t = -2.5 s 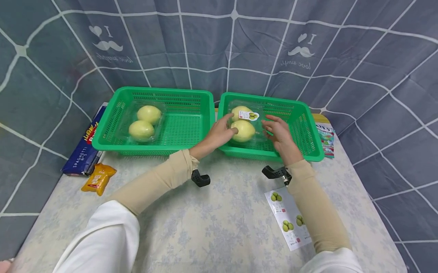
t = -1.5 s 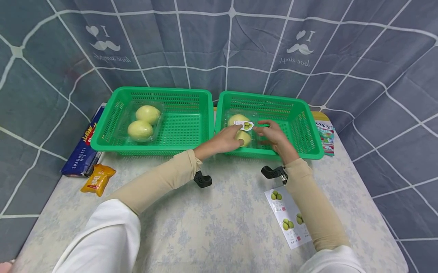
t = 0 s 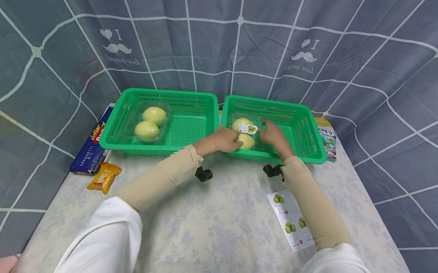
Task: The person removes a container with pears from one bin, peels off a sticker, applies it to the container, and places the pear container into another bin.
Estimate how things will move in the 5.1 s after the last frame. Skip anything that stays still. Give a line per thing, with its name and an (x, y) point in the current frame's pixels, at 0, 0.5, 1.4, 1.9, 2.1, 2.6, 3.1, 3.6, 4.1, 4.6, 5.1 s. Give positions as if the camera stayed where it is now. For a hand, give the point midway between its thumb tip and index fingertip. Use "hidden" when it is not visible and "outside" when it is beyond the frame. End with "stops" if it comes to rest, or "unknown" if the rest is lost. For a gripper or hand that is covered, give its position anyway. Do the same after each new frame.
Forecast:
clear plastic container of two pears: (150, 124) (150, 124) (151, 123) (161, 125) (166, 125) (182, 127) (182, 127) (182, 127) (181, 127) stops
left hand: (238, 143) (195, 117) (139, 111) (146, 112) (152, 111) (159, 114) (161, 115) (161, 115) (161, 116) (161, 116) (160, 112)
right hand: (259, 125) (250, 133) (224, 144) (205, 132) (198, 126) (194, 114) (194, 115) (192, 116) (191, 116) (191, 115) (192, 112)

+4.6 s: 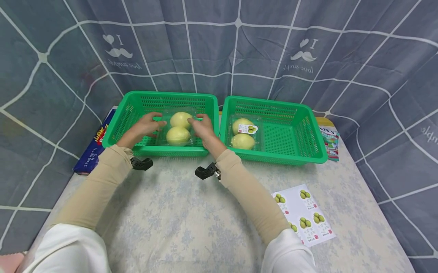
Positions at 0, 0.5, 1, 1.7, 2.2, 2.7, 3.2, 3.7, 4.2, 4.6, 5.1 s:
clear plastic container of two pears: (179, 127) (179, 125) (179, 124) (174, 124) (173, 122) (174, 120) (176, 120) (182, 126) (187, 132) (188, 137) (191, 147)
left hand: (161, 117) (160, 113) (160, 112) (155, 111) (155, 108) (153, 104) (153, 104) (157, 110) (162, 115) (163, 121) (166, 132)
right hand: (190, 116) (191, 114) (191, 112) (191, 110) (193, 109) (197, 109) (201, 109) (208, 116) (213, 121) (215, 127) (220, 139)

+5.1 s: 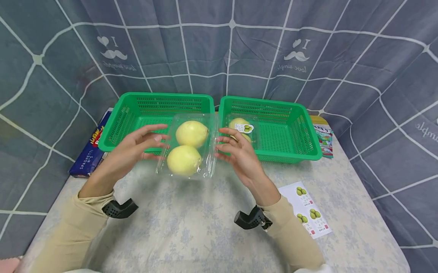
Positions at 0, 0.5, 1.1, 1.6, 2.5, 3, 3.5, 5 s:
clear plastic container of two pears: (188, 146) (192, 159) (195, 172) (196, 180) (202, 191) (203, 189) stops
left hand: (162, 132) (166, 145) (168, 154) (170, 163) (177, 177) stops
right hand: (216, 138) (221, 151) (222, 165) (223, 172) (225, 185) (229, 183) (261, 177) (272, 198)

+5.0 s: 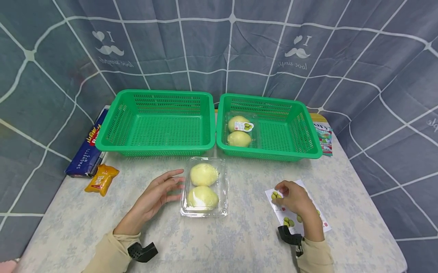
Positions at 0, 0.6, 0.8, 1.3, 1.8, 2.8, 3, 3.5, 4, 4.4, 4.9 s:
pear label sticker: (277, 199) (277, 199) (277, 199) (277, 199) (266, 190) (224, 180) (219, 182) (212, 181) stops
left hand: (178, 175) (178, 175) (178, 175) (181, 176) (177, 170) (211, 178) (210, 176) (201, 172) (201, 175) (200, 177) (201, 179)
right hand: (272, 196) (272, 196) (273, 198) (274, 199) (265, 183) (231, 173) (227, 175) (221, 180) (219, 180) stops

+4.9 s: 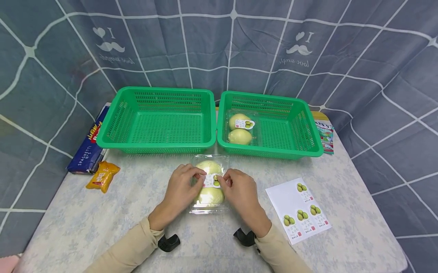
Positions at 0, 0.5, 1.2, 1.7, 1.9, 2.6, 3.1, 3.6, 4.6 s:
clear plastic container of two pears: (210, 184) (210, 184) (210, 184) (210, 184) (210, 183) (209, 184) (210, 184) (215, 184) (225, 184)
pear label sticker: (212, 180) (211, 181) (211, 179) (212, 180) (213, 180) (211, 181) (212, 180) (217, 180) (225, 180)
left hand: (201, 176) (205, 180) (204, 191) (187, 176) (187, 175) (186, 177) (188, 177) (192, 176) (200, 175)
right hand: (219, 181) (212, 181) (213, 189) (223, 181) (225, 176) (231, 180) (232, 180) (238, 179) (249, 179)

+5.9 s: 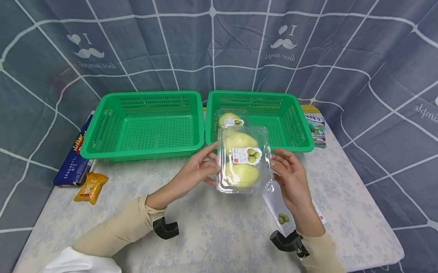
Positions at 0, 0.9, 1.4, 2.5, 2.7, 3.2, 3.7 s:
clear plastic container of two pears: (244, 160) (262, 130) (268, 123) (271, 126) (270, 128) (269, 130) (266, 130)
pear label sticker: (246, 155) (265, 125) (272, 115) (274, 120) (273, 121) (274, 125) (269, 126)
left hand: (217, 154) (240, 126) (249, 116) (259, 126) (262, 128) (268, 138) (264, 140)
right hand: (271, 155) (288, 125) (292, 118) (287, 119) (284, 121) (276, 128) (263, 131)

